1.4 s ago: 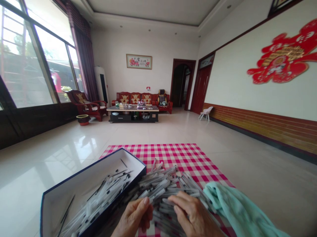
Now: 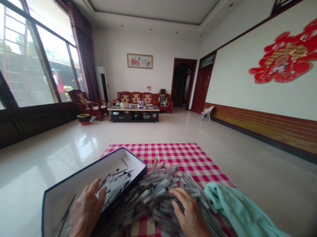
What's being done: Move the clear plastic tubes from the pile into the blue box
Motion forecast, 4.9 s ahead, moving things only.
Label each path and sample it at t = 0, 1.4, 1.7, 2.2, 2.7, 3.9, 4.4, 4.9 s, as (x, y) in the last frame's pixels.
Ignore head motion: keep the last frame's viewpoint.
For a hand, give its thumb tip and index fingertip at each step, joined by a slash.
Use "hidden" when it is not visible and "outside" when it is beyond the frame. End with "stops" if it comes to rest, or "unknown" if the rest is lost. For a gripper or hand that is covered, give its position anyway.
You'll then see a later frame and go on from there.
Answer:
clear plastic tube: hidden hidden (167, 206) (166, 204) (172, 202) (176, 202) stops
right hand: (177, 200)/(169, 192) (165, 211)/(161, 198) (164, 206)/(160, 203) (173, 196)/(169, 198) (165, 204)/(162, 207) (167, 203)/(165, 200) stops

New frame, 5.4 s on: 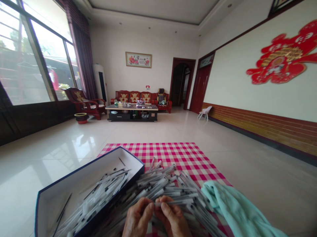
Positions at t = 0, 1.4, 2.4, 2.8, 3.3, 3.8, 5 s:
clear plastic tube: (173, 203) (174, 201) (175, 201) (180, 197) (166, 199) (151, 210) (170, 203)
left hand: (153, 203)/(153, 212) (121, 186)/(121, 184) (143, 199)/(144, 206) (106, 184)/(107, 184) (127, 186)/(127, 188) (141, 192)/(146, 196) (154, 211)/(154, 221)
right hand: (164, 204)/(163, 201) (164, 203)/(163, 200) (166, 202)/(165, 198) (171, 197)/(169, 193) (161, 209)/(157, 213) (161, 219)/(154, 215) (162, 202)/(160, 209)

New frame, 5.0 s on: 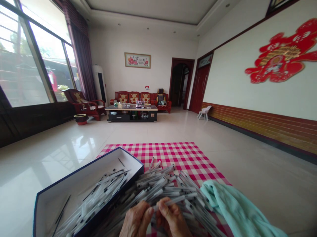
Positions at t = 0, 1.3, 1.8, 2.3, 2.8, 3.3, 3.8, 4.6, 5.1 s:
clear plastic tube: (168, 203) (171, 202) (170, 202) (170, 203) (149, 193) (153, 206) (127, 174) hidden hidden
left hand: (152, 211)/(153, 221) (152, 205)/(150, 222) (154, 210)/(150, 224) (154, 214)/(150, 224) (142, 192)/(141, 208) (156, 206)/(159, 223) (120, 187)/(119, 192) (142, 210)/(142, 214) (139, 201)/(139, 205)
right hand: (161, 202)/(158, 209) (165, 200)/(160, 207) (165, 198)/(161, 206) (164, 200)/(159, 207) (179, 189)/(176, 199) (165, 201)/(157, 198) (170, 196)/(161, 192) (168, 197)/(163, 196) (169, 197)/(164, 199)

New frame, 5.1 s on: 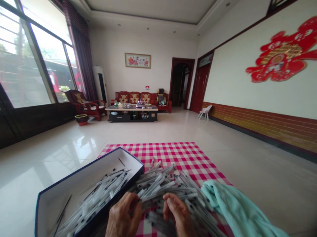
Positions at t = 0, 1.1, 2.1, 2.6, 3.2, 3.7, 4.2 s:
clear plastic tube: (139, 195) (169, 203) stops
left hand: (140, 201)/(139, 205) (148, 205)/(148, 225) (152, 204)/(152, 214) (152, 204)/(152, 213) (134, 191)/(134, 200) (123, 189)/(126, 183) (147, 206)/(149, 214)
right hand: (169, 197)/(164, 199) (166, 200)/(161, 205) (166, 199)/(162, 202) stops

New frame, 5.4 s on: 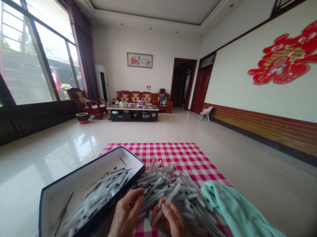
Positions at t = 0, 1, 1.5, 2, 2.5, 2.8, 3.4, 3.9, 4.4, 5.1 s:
clear plastic tube: (166, 204) (166, 197) (164, 197) (159, 200) stops
left hand: (143, 195)/(145, 191) (153, 204)/(153, 206) (151, 206)/(155, 200) (153, 205)/(156, 207) (155, 204)/(155, 215) (157, 202)/(155, 220) (155, 209)/(154, 216) (156, 200)/(156, 219) (157, 209)/(157, 213) (153, 200)/(155, 219)
right hand: (164, 203)/(159, 208) (164, 198)/(160, 194) (157, 199)/(155, 199) (163, 194)/(160, 205) (163, 192)/(159, 203) (164, 192)/(159, 203) (163, 192)/(160, 202) (164, 191)/(160, 203) (163, 192)/(161, 202) (181, 183)/(175, 190)

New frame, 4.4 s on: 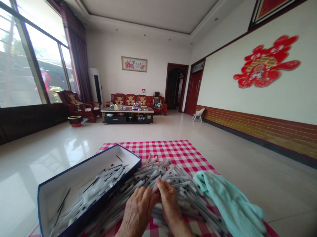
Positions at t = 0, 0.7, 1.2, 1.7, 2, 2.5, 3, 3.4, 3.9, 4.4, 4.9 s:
clear plastic tube: (156, 187) (156, 186) (162, 182) (154, 181) (154, 181) (113, 168) hidden hidden hidden hidden hidden
clear plastic tube: hidden hidden hidden hidden hidden hidden hidden hidden (146, 189) (153, 186) (159, 180)
left hand: (153, 194)/(153, 198) (150, 186)/(152, 203) (147, 184)/(148, 187) (149, 188)/(151, 186) (151, 188)/(152, 189) (110, 174)/(111, 172) (121, 177)/(125, 174) (137, 198)/(140, 203) (145, 189)/(146, 192) (148, 189)/(149, 191) (152, 191)/(155, 196)
right hand: (159, 179)/(157, 189) (175, 171)/(170, 177) (158, 183)/(154, 181) (153, 184)/(148, 187) (153, 184)/(149, 194) (152, 191)/(147, 190) (144, 211)/(144, 208) (147, 199)/(143, 200) (151, 195)/(143, 187) (159, 181)/(155, 179) (158, 178)/(153, 176)

